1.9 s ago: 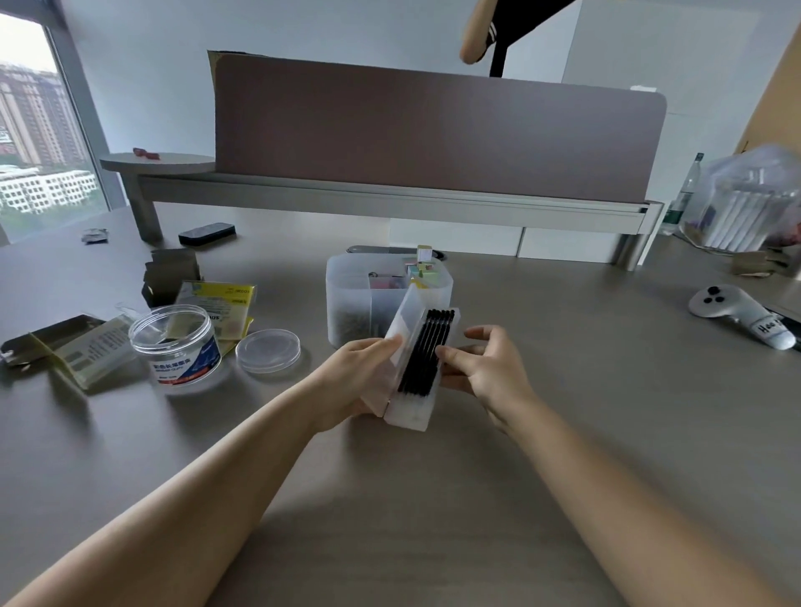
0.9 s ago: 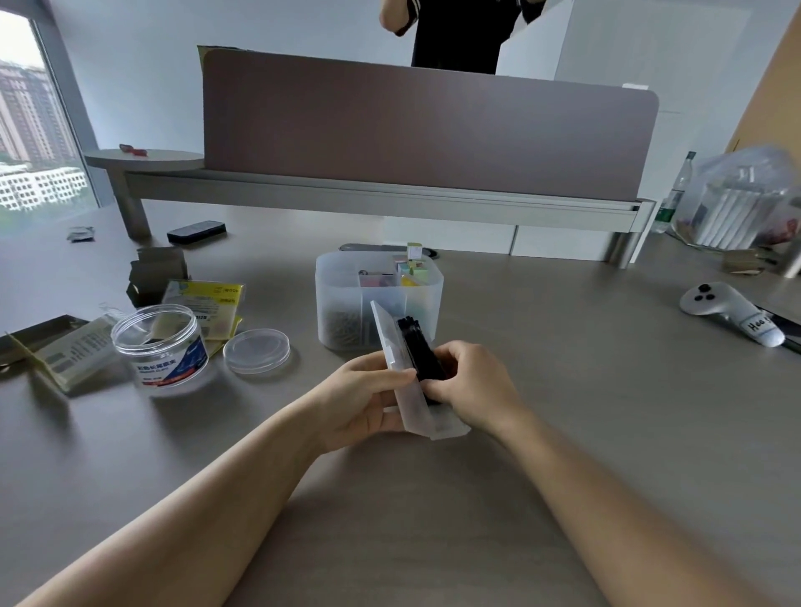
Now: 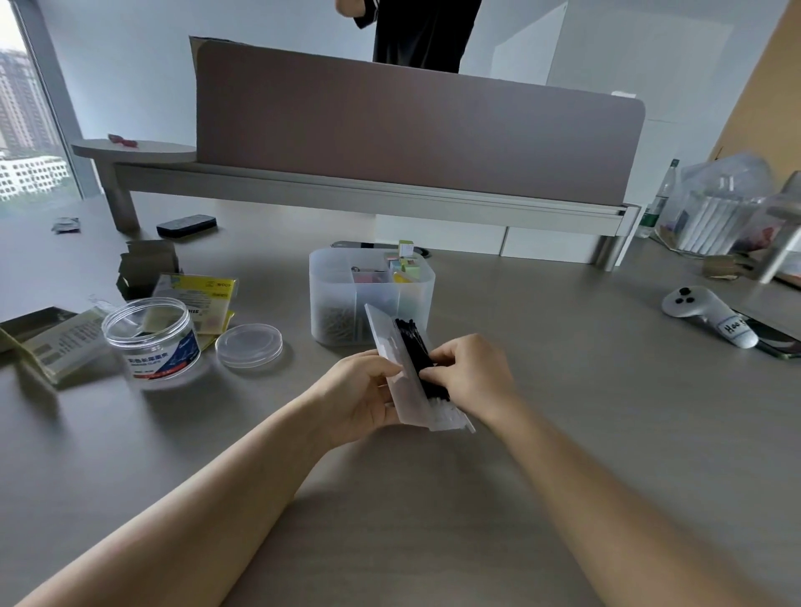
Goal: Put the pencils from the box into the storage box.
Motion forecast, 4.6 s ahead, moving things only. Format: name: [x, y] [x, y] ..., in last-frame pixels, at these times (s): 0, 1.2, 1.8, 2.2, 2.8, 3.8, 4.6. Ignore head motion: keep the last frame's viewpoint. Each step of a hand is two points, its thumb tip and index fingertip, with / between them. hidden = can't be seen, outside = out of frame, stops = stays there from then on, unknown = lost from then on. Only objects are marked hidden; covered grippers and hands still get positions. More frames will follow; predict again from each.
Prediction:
translucent hinged pencil case: [414, 373] [392, 360] [396, 361] [393, 363] [343, 371] [291, 363] [287, 361]
bunch of black pencils: [421, 355] [403, 335] [403, 330] [411, 314] [467, 318] [354, 182] [345, 238]
left hand: [406, 374]/[434, 358] [419, 383]/[429, 352] [418, 382]/[430, 354] [396, 375]/[413, 358] [333, 384]/[348, 362] [286, 343]/[301, 350] [285, 325]/[301, 346]
right hand: [420, 366]/[420, 368] [405, 353]/[405, 340] [394, 354]/[402, 353] [401, 342]/[407, 357] [432, 332]/[430, 337] [333, 199]/[336, 210] [326, 261]/[341, 255]

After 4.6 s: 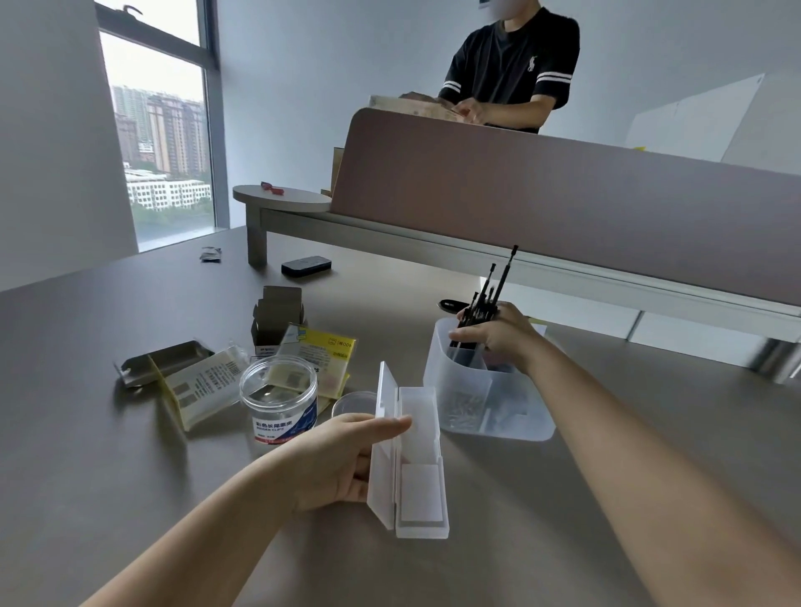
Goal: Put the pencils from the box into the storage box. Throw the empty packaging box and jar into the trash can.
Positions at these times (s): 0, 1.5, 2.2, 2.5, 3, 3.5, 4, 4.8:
translucent hinged pencil case: [411, 457] [410, 451] [412, 453] [413, 452] [412, 453] [413, 454] [380, 475] [148, 427]
bunch of black pencils: [479, 315] [452, 319] [464, 329] stops
left hand: [419, 420]/[421, 435] [408, 425]/[422, 430] [420, 423]/[421, 431] [424, 420]/[422, 431] [418, 425]/[423, 434] [412, 429]/[425, 431] [424, 454]/[405, 439] [202, 438]/[150, 412]
right hand: [452, 335]/[465, 328] [455, 305]/[452, 301] [483, 298]/[498, 264] [516, 277]/[506, 255] [485, 279]/[478, 284] [470, 338]/[469, 332] [463, 473]/[471, 422] [317, 444]/[365, 374]

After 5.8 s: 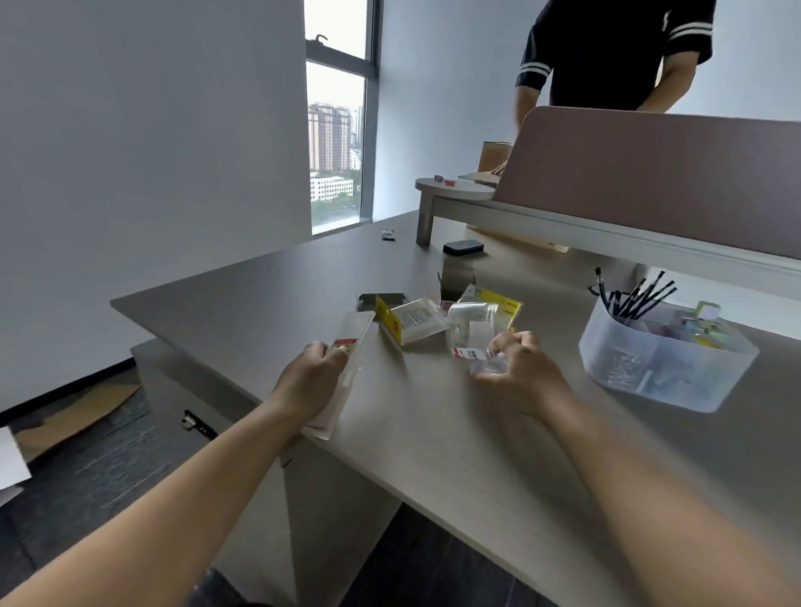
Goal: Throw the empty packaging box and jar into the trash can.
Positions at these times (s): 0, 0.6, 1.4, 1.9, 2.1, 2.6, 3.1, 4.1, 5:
translucent hinged pencil case: [340, 373] [137, 566] outside outside outside stops
clear plastic jar with label: [473, 332] [341, 404] outside outside outside stops
clear round jar lid: [488, 367] [393, 434] outside outside outside stops
clear and yellow barcode packet: [412, 320] [412, 320] [412, 320] [412, 320] [412, 320] [412, 320] [412, 320] [369, 328] outside
yellow-topped plastic packet: [496, 310] [496, 310] [496, 310] [496, 310] [496, 310] [496, 310] [496, 310] [471, 333] outside
left hand: [342, 343]/[341, 358] [169, 480]/[178, 497] outside outside outside [177, 459]/[184, 419] [369, 371]/[361, 309] [347, 332]/[341, 335] outside
right hand: [470, 372]/[485, 349] [342, 446]/[371, 409] outside outside outside [262, 485]/[263, 441] [466, 347]/[506, 319] [483, 331]/[489, 316] outside

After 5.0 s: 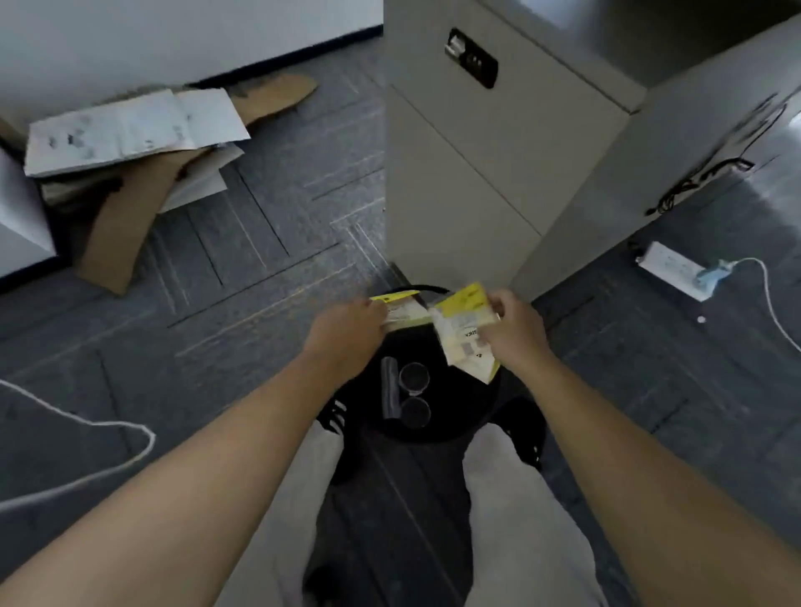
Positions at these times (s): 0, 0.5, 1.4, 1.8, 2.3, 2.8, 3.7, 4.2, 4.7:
clear and yellow barcode packet: [400, 309] [410, 401] stops
yellow-topped plastic packet: [467, 329] [441, 381] stops
small gray cardboard tray: outside outside outside outside outside outside outside [427, 216] [408, 354]
red and white open cardboard packaging: outside outside outside outside outside outside outside [616, 203] [467, 349]
small open cardboard box: hidden hidden hidden hidden hidden outside outside [413, 132] [395, 313]
left hand: [384, 312]/[372, 307] [409, 375]/[401, 331] outside outside outside outside outside [448, 260]/[412, 206] [407, 374]/[385, 336]
right hand: [485, 327]/[480, 302] [456, 364]/[463, 332] outside outside outside outside outside [557, 291]/[597, 207] [446, 396]/[467, 361]

